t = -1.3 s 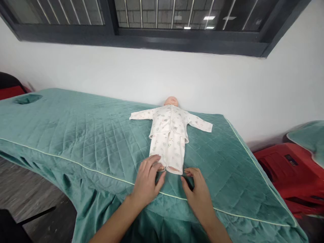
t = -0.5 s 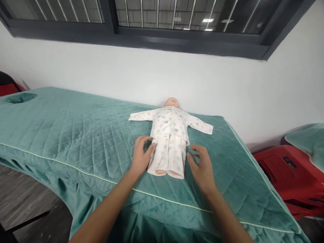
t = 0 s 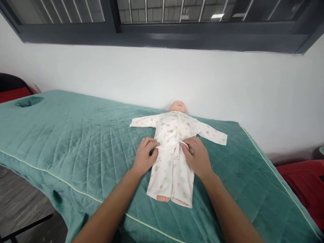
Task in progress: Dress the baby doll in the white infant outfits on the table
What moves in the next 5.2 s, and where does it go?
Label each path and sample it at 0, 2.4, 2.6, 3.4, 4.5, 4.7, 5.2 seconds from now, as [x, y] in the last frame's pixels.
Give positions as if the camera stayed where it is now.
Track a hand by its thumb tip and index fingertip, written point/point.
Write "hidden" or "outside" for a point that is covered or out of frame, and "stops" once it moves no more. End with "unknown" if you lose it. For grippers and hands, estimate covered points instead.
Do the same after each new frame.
bundled white outfit with teal print: hidden [5, 201] [148, 228] [262, 192] [262, 184] stops
left hand: [154, 148]/[160, 145] outside [124, 236]/outside [164, 136]/[168, 128] [176, 114]/[179, 113] stops
right hand: [182, 143]/[181, 146] [173, 185]/[181, 154] outside/[146, 179] [256, 192]/[257, 165] [176, 121]/[178, 114] stops

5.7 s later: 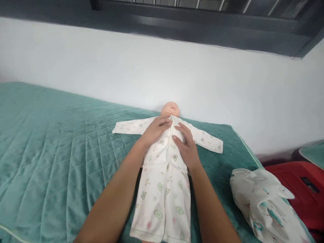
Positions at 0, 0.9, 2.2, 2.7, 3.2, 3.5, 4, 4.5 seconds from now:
left hand: [171, 123]/[174, 126] [176, 128]/[177, 129] [171, 140]/[172, 140] [171, 141]/[170, 143] [167, 143]/[169, 144] [168, 142]/[169, 144] [169, 142]/[169, 143] [171, 140]/[170, 142]
right hand: [174, 136]/[174, 128] [179, 135]/[178, 130] [173, 143]/[173, 142] [174, 143]/[173, 143] [173, 141]/[173, 143] [173, 142]/[173, 144] [173, 143]/[172, 146] [174, 142]/[171, 142]

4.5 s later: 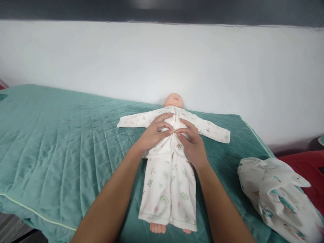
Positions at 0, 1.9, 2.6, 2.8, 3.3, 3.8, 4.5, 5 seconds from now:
white printed baby shirt: [174, 130] [203, 134] [213, 138] [213, 137] [204, 143] [147, 136] [150, 136] [154, 133]
baby doll: [174, 119] [174, 119] [174, 119] [174, 119] [174, 119] [171, 120] [175, 123] [182, 120]
right hand: [178, 133]/[175, 133] [215, 128]/[217, 130] [192, 125]/[191, 114] [194, 122]/[193, 115] [197, 125]/[197, 118] [153, 119]/[150, 110] [148, 117]/[149, 114] [156, 112]/[157, 109]

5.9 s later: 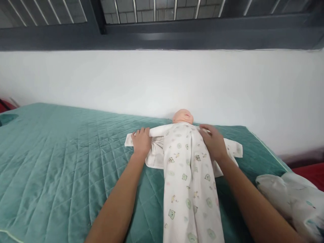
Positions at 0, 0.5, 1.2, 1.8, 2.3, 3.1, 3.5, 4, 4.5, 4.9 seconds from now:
white printed baby shirt: [156, 152] [217, 159] [215, 162] [213, 161] [208, 154] [226, 163] stops
white printed baby pants: [189, 186] [189, 186] [189, 186] [189, 186] [189, 186] [189, 186] [184, 186] [182, 190] [183, 204] [184, 207]
baby doll: [183, 136] [183, 136] [180, 134] [175, 135] [169, 134] [178, 139] stops
left hand: [150, 135]/[150, 130] [156, 136]/[157, 126] [205, 140]/[204, 139] [206, 141]/[207, 139] [197, 129]/[199, 127] [200, 135]/[199, 129] [175, 132]/[171, 126] [177, 136]/[173, 128] [173, 139]/[175, 139] [173, 143]/[175, 142]
right hand: [200, 127]/[197, 124] [213, 137]/[207, 129] [213, 135]/[210, 134] [217, 135]/[213, 136] [223, 134]/[218, 134] [219, 137]/[219, 127] [186, 136]/[185, 128] [181, 142]/[182, 128] [180, 148]/[184, 146] [180, 156]/[185, 154]

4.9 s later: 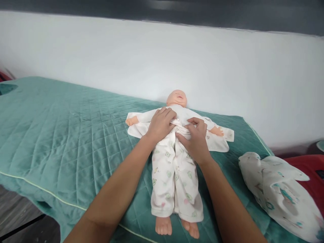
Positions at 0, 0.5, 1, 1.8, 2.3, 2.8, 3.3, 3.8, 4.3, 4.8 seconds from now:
white printed baby pants: [176, 172] [177, 177] [178, 181] [179, 180] [180, 183] [180, 183] [179, 183] [180, 178] [180, 173] [178, 174]
left hand: [172, 121]/[175, 121] [168, 134]/[167, 134] [167, 134]/[164, 134] [164, 133]/[159, 136] [168, 143]/[159, 150] [167, 141]/[159, 146] [165, 140]/[160, 144] [160, 151]/[163, 137] [156, 125]/[158, 120] [158, 130]/[166, 121]
right hand: [178, 133]/[183, 131] [180, 133]/[184, 134] [182, 137]/[186, 141] [182, 142]/[190, 147] [181, 141]/[192, 145] [184, 142]/[194, 148] [188, 148]/[194, 153] [189, 156]/[189, 143] [192, 139]/[195, 139] [197, 130]/[193, 123]

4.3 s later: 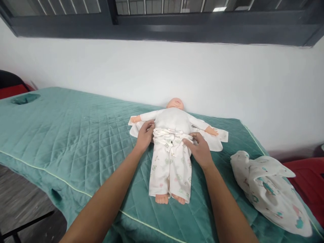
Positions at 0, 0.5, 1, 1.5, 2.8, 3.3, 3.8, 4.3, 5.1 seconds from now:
white printed baby pants: [171, 165] [172, 165] [172, 165] [171, 165] [171, 167] [170, 168] [170, 169] [170, 170] [171, 173]
left hand: [154, 126]/[156, 122] [156, 131]/[163, 123] [157, 132]/[163, 123] [156, 131]/[157, 119] [154, 131]/[159, 125] [160, 134]/[158, 136] [162, 141]/[159, 134] [161, 138]/[159, 140] [161, 146]/[159, 150]
right hand: [185, 138]/[189, 138] [190, 131]/[188, 125] [188, 128]/[186, 124] [188, 128]/[186, 123] [185, 131]/[186, 122] [172, 143]/[178, 138] [169, 144]/[176, 146] [168, 146]/[176, 145] [172, 143]/[177, 144]

